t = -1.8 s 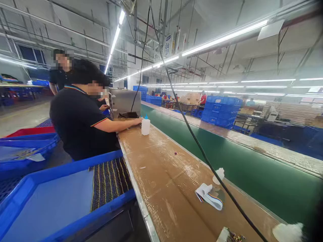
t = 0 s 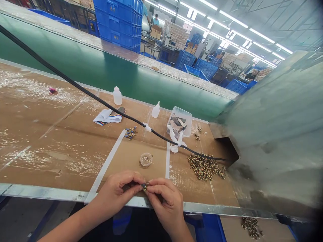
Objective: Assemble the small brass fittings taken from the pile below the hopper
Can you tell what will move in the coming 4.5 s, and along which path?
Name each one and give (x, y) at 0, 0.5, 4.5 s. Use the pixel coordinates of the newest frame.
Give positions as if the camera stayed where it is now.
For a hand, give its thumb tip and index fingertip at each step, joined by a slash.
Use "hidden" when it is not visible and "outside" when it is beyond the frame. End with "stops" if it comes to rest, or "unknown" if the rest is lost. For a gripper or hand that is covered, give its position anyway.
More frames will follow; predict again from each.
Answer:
left hand: (140, 186)/(144, 186) (140, 187)/(144, 188) (129, 152)/(129, 146)

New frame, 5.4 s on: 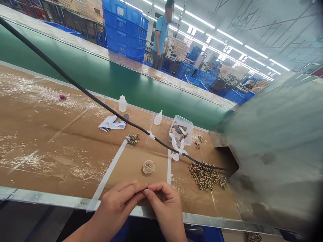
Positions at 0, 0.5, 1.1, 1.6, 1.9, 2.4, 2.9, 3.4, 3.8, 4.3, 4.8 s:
thin wooden applicator stick: (150, 168) (150, 168) (153, 170) (153, 170) (155, 172) (147, 176) (145, 180) (147, 178) (148, 177) (153, 170) (149, 177)
small blue sleeve piece: (144, 190) (140, 186) (138, 175) stops
left hand: (142, 195)/(148, 189) (140, 189)/(141, 187) (138, 177)/(138, 176) stops
right hand: (146, 190)/(146, 191) (149, 189)/(147, 188) (158, 175)/(158, 171) (157, 172)/(155, 174) (164, 173)/(163, 176) (157, 178)/(156, 182) (155, 185)/(153, 188) (157, 181)/(155, 183) (159, 180)/(158, 183) (158, 172)/(158, 174) (161, 177)/(160, 183)

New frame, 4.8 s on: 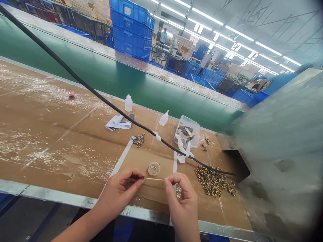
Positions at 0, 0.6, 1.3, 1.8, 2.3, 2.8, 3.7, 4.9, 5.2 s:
thin wooden applicator stick: (155, 179) (153, 179) (159, 171) (156, 170) stops
small blue sleeve piece: (143, 178) (144, 179) hidden hidden (150, 186) (149, 188) (152, 192) stops
small brass fitting: hidden hidden hidden hidden (194, 179) (188, 182) (155, 192) stops
right hand: (168, 181)/(167, 187) (164, 182)/(163, 187) (170, 176)/(169, 171) (203, 180)/(200, 175) (198, 183)/(195, 180) (193, 185)/(189, 184) (157, 194)/(157, 194) (157, 193)/(156, 195) (156, 195)/(155, 199)

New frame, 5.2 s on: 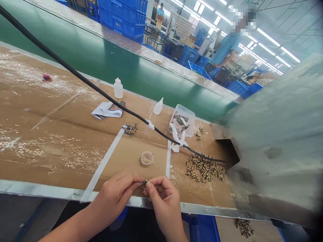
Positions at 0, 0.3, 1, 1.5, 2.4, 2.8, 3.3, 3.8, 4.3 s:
left hand: (137, 182)/(144, 182) (137, 188)/(145, 187) (139, 184)/(145, 186) (140, 184)/(145, 178) (139, 180)/(142, 179) (140, 180)/(142, 180) (138, 182)/(141, 181) (137, 185)/(133, 191) (134, 187)/(130, 199)

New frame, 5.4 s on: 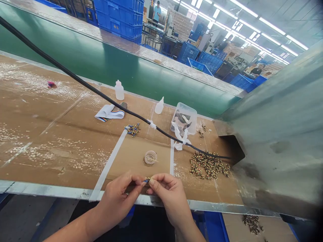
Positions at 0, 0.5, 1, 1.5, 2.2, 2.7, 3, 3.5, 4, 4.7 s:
left hand: (142, 184)/(140, 188) (141, 184)/(139, 190) (141, 184)/(139, 189) (140, 185)/(139, 190) (140, 185)/(139, 188) (140, 184)/(139, 188) (140, 185)/(139, 188) (141, 184)/(139, 188) (142, 185)/(141, 187) (145, 184)/(146, 178)

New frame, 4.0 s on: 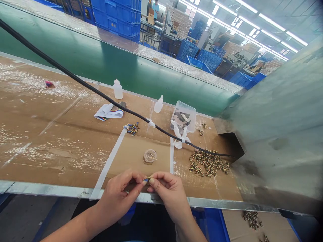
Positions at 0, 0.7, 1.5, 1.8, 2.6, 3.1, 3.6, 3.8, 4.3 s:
left hand: (141, 183)/(141, 185) (145, 182)/(146, 176) (144, 180)/(149, 180) (143, 181)/(149, 181) (144, 181)/(148, 183) (144, 181)/(149, 180) (145, 182)/(152, 177) (146, 182)/(152, 174) (145, 181)/(149, 177)

